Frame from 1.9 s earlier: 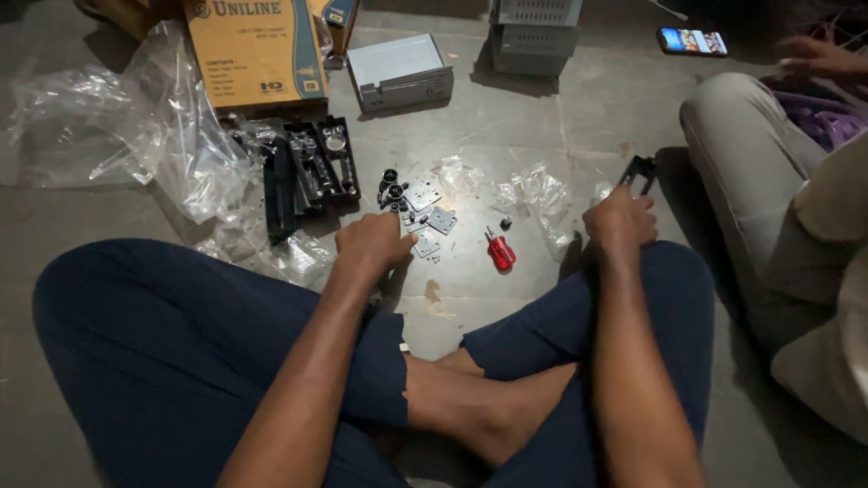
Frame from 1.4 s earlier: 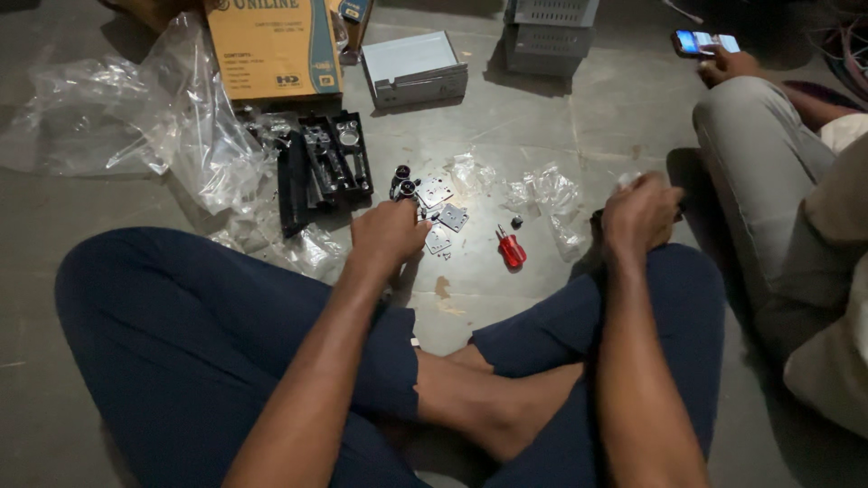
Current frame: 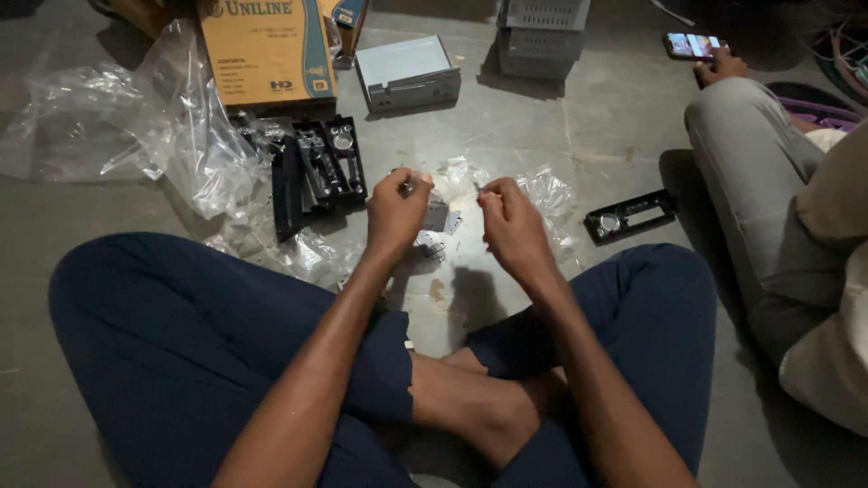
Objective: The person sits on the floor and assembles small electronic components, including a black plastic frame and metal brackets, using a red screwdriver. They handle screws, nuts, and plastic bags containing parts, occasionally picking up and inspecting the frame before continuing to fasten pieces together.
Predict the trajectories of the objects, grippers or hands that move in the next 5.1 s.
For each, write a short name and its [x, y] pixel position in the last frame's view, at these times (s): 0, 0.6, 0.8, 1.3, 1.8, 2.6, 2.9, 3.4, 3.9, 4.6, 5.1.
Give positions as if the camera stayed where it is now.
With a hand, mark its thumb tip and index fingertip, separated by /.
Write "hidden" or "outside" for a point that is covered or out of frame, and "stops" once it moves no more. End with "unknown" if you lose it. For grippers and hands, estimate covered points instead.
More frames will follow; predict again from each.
red stubby screwdriver: [494, 201] [468, 207] [460, 210] hidden hidden hidden hidden [441, 220] [430, 222] hidden hidden
clear outer bag of hardware: [431, 207] [448, 207] [448, 203] [452, 204] [455, 198] [460, 215] [433, 211] [418, 210] [414, 213] [448, 222] [463, 218]
left hand: [426, 180]/[419, 185] [447, 187]/[443, 186] [444, 186]/[444, 176] [452, 195]/[446, 186] [453, 190]/[446, 187] [447, 182]/[439, 188] [420, 178]/[417, 187] [400, 190]/[408, 198] [401, 187]/[410, 199] [452, 185]/[452, 193] [471, 196]/[468, 185]
right hand: [488, 198]/[485, 200] [454, 202]/[464, 199] [449, 210]/[453, 198] [457, 202]/[456, 193] [458, 199]/[462, 187] [473, 191]/[479, 207] [440, 205]/[452, 226] [424, 217]/[437, 230] [418, 227]/[438, 233] [454, 216]/[455, 229] [472, 195]/[470, 201]

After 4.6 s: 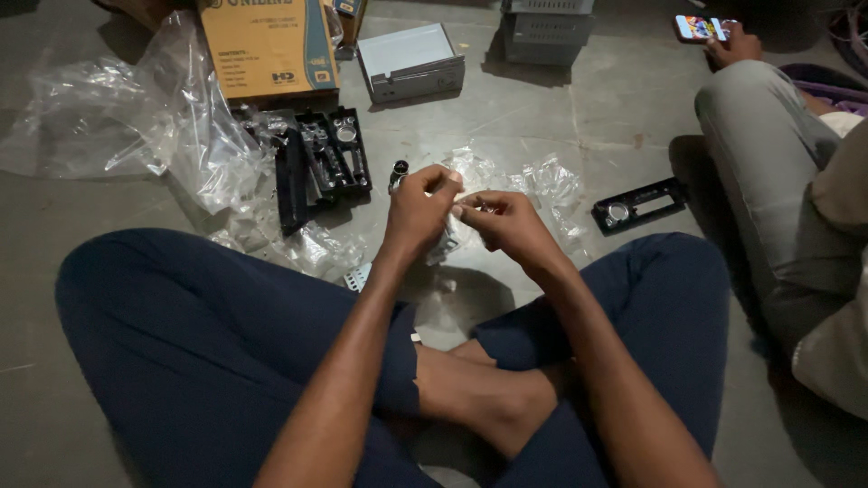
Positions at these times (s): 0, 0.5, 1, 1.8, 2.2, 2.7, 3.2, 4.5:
clear outer bag of hardware: [453, 214] [467, 210] [476, 201] [485, 194] [482, 202] [462, 187] stops
left hand: [457, 176]/[456, 185] [476, 188]/[473, 176] [472, 186]/[476, 183] [456, 153]/[462, 148] [470, 175]/[473, 174] [433, 162]/[442, 164] [465, 168]/[463, 186] [435, 154]/[462, 182]
right hand: [459, 208]/[460, 221] [477, 186]/[475, 193] [480, 184]/[479, 186] [520, 173]/[507, 180] [514, 176]/[503, 185] [488, 185]/[494, 165] [473, 182]/[476, 179] [480, 170]/[467, 170]

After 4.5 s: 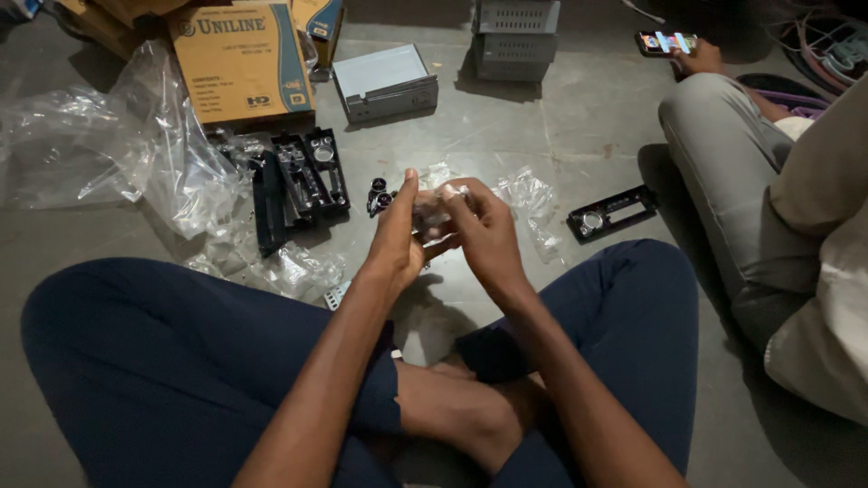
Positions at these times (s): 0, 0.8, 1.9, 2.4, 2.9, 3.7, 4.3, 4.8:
clear outer bag of hardware: [439, 210] [537, 192] [525, 198] stops
small clear packet of plates and knobs: hidden [413, 220] [347, 209] [307, 202] [319, 199] [314, 201] [314, 202] [317, 211]
perforated metal bracket: hidden hidden [401, 210] [334, 305] [336, 301] [342, 309] stops
small crumpled clear wrapper: [437, 175] [437, 175] [437, 175] [437, 175] [437, 175] [437, 175] [440, 194] [453, 192]
left hand: [408, 176]/[436, 202] [405, 196]/[411, 195] [353, 182]/[366, 180] [302, 165]/[316, 165] [318, 165]/[331, 173] [313, 160]/[324, 169] [312, 172]/[322, 178] [317, 171]/[326, 180]
right hand: [449, 191]/[438, 191] [558, 175]/[544, 179] [419, 214]/[416, 230] [350, 327]/[343, 301] [329, 328]/[358, 284] [345, 298]/[360, 277] [435, 220]/[454, 191] [533, 200]/[544, 196]

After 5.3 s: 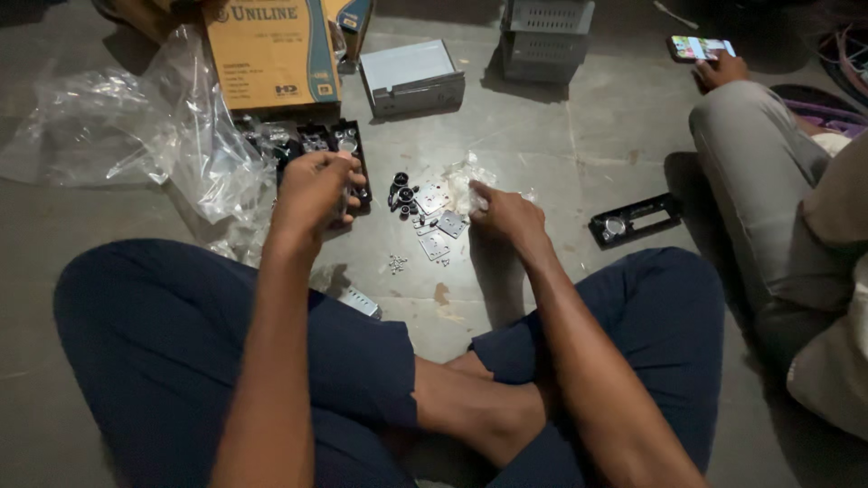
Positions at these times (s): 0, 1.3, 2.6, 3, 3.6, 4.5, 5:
small clear packet of plates and knobs: [345, 194] [341, 187] [238, 162] [252, 160] [371, 191] [445, 225] [452, 224]
left hand: [348, 156]/[359, 166] [343, 154]/[354, 163] [212, 113]/[234, 114] [226, 123]/[232, 121] [379, 164]/[380, 156] [454, 203]/[453, 202] [455, 200]/[450, 204]
right hand: [476, 213]/[475, 177] [476, 205]/[472, 175] [238, 249]/[239, 234] [243, 238]/[245, 229] [425, 234]/[427, 234] [463, 210]/[463, 210] [482, 200]/[485, 196]

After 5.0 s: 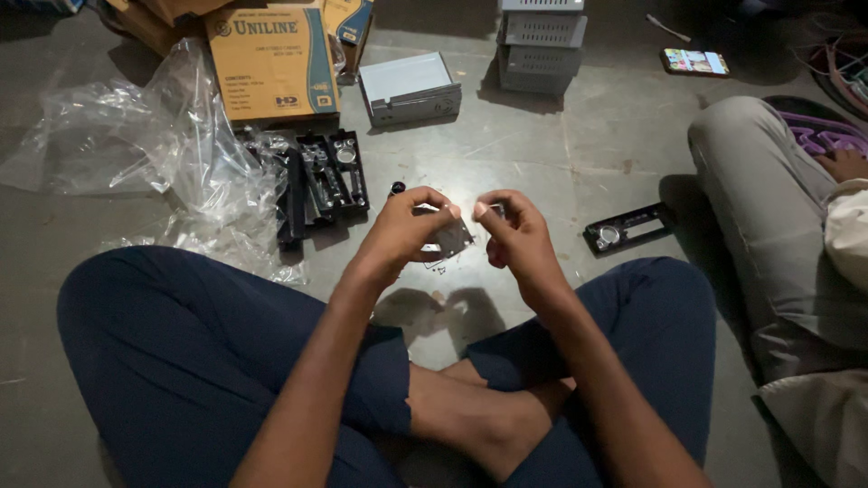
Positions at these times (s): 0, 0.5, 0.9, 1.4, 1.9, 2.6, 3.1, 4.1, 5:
red stubby screwdriver: [498, 214] [474, 239] [476, 235] hidden hidden hidden [499, 218] [477, 228] hidden
small clear packet of plates and knobs: [452, 235] [438, 225] [446, 223] [451, 220] [472, 205] [453, 215] [453, 216] [430, 215] [453, 223]
left hand: [454, 210]/[450, 214] [437, 193]/[442, 196] [447, 197]/[448, 198] [448, 203]/[449, 199] [466, 197]/[466, 204] [450, 182]/[444, 185] [452, 183]/[451, 198] [400, 183]/[426, 192] [451, 189]/[455, 200]
right hand: [481, 211]/[484, 207] [457, 244]/[462, 218] [460, 232]/[465, 211] [456, 230]/[456, 199] [470, 214]/[480, 189] [515, 200]/[518, 203] [466, 208]/[464, 208] [449, 213]/[449, 213] [467, 215]/[475, 213]

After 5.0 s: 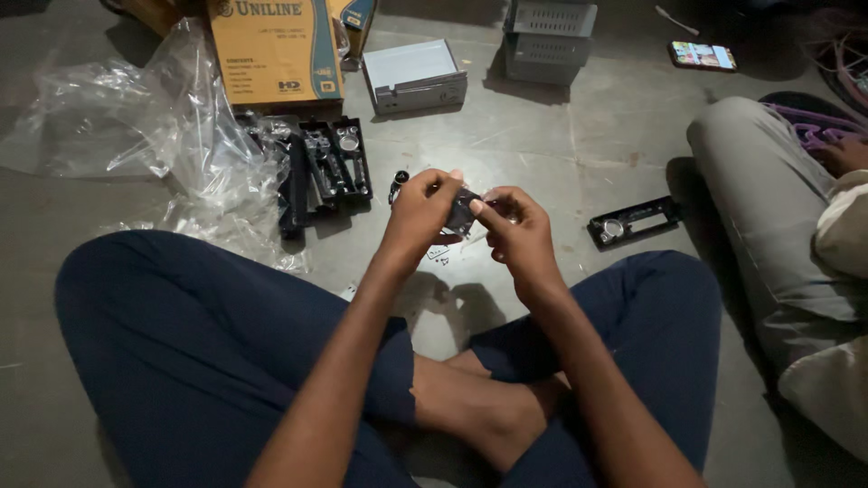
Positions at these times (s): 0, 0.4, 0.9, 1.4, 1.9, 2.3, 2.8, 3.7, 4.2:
small clear packet of plates and knobs: [461, 213] [447, 212] [445, 212] [433, 216] [432, 219] [448, 227] [457, 232] stops
left hand: [460, 178]/[463, 190] [457, 186]/[448, 197] [443, 186]/[446, 203] [423, 188]/[435, 203] [416, 188]/[429, 193] [440, 205]/[452, 204] [439, 203]/[441, 200] [443, 216]/[443, 198] [443, 215]/[442, 209]
right hand: [476, 205]/[484, 203] [453, 223]/[458, 223] [447, 227]/[457, 232] [430, 236]/[438, 234] [430, 244]/[439, 255] [454, 229]/[456, 238] [468, 230]/[474, 240] [471, 222]/[474, 213] [478, 214]/[479, 213]

